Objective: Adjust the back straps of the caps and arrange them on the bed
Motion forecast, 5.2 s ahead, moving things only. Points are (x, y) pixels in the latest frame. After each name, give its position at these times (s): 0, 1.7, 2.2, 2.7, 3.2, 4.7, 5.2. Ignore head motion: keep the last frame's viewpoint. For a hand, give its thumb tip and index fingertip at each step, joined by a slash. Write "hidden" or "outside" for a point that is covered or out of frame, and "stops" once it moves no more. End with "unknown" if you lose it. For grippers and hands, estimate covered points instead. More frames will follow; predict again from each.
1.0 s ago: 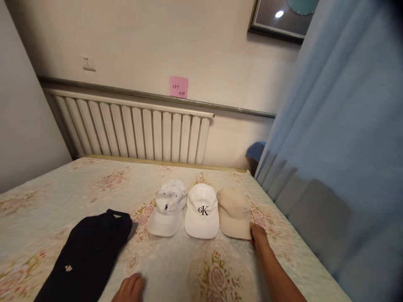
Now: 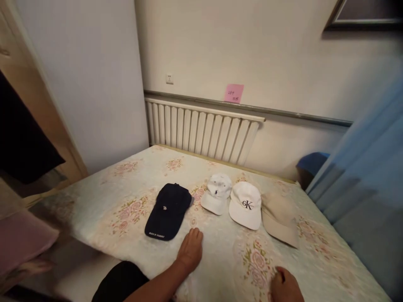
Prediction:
left hand: (196, 243)/(202, 240) (183, 252)/(187, 249) unknown
right hand: (279, 272)/(276, 268) (286, 239)/(283, 239) stops

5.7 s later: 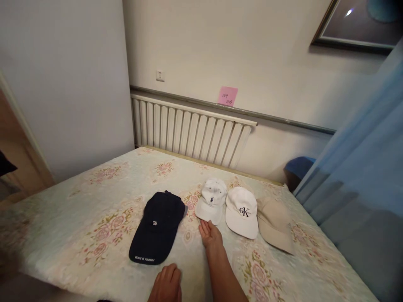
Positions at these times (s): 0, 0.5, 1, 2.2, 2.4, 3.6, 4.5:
navy baseball cap: (159, 225) (159, 225) (159, 225) (160, 223) (161, 221) (195, 233) (225, 292)
left hand: (171, 283)/(181, 275) (171, 284)/(180, 280) (170, 288)/(179, 283) (147, 259)/(147, 262) (147, 256)/(147, 257) (176, 273)/(182, 258) outside/(199, 297)
right hand: (209, 219)/(207, 219) (208, 226)/(208, 227) (225, 275)/(226, 272) (238, 293)/(233, 288) (238, 293)/(233, 288) (239, 295)/(236, 293) outside/(249, 282)

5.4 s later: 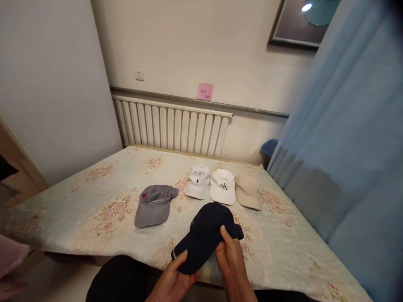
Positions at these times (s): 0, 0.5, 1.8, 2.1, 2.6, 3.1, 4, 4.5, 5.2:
navy baseball cap: (208, 234) (208, 234) (199, 225) (201, 225) (200, 224) (198, 224) (191, 220) (195, 219) (199, 219)
left hand: (189, 251)/(192, 246) (188, 251)/(191, 248) (196, 224)/(207, 216) (193, 226)/(205, 218) (187, 222)/(198, 213) (194, 219)/(206, 212) (172, 215)/(186, 209) (169, 214)/(179, 207) (185, 223)/(196, 217)
right hand: (223, 224)/(224, 215) (228, 222)/(229, 213) (222, 221)/(215, 215) (226, 220)/(219, 215) (227, 221)/(218, 214) (222, 222)/(214, 215) (231, 231)/(220, 230) (224, 230)/(226, 232) (217, 230)/(217, 231)

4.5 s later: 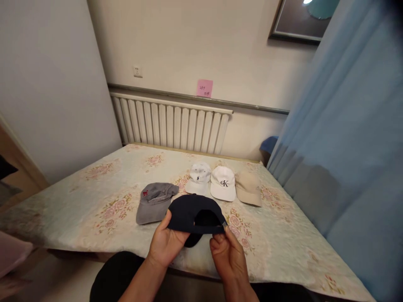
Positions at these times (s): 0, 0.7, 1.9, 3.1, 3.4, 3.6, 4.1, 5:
navy baseball cap: (196, 216) (200, 216) (193, 217) (186, 210) (191, 209) (194, 209) stops
left hand: (170, 211)/(180, 204) (185, 220)/(196, 213) (211, 232)/(205, 230) (203, 224)/(201, 230) (198, 220)/(192, 219) (199, 220)/(192, 218) (197, 217)/(192, 215) (200, 218)/(195, 217)
right hand: (225, 226)/(226, 228) (218, 226)/(218, 227) (214, 228)/(214, 233) (206, 208)/(207, 212) (209, 212)/(210, 212) (210, 214)/(211, 214) (210, 220)/(212, 220) (208, 222)/(207, 225)

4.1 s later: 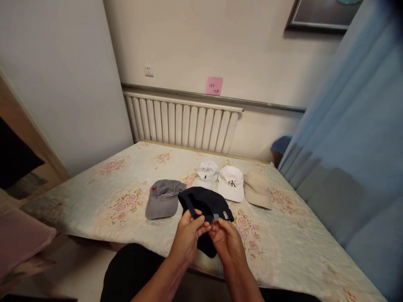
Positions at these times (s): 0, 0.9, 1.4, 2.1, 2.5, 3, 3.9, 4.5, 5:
left hand: (205, 215)/(200, 213) (208, 217)/(203, 215) (208, 217)/(202, 216) (210, 219)/(203, 217) (211, 222)/(205, 219) (211, 223)/(209, 217) (210, 231)/(210, 220) (210, 229)/(208, 224) (210, 231)/(206, 228)
right hand: (218, 219)/(220, 219) (216, 221)/(215, 225) (216, 221)/(213, 225) (214, 221)/(212, 229) (214, 223)/(213, 226) (212, 223)/(211, 226) (212, 225)/(211, 226) (213, 227)/(214, 228) (213, 228)/(212, 232)

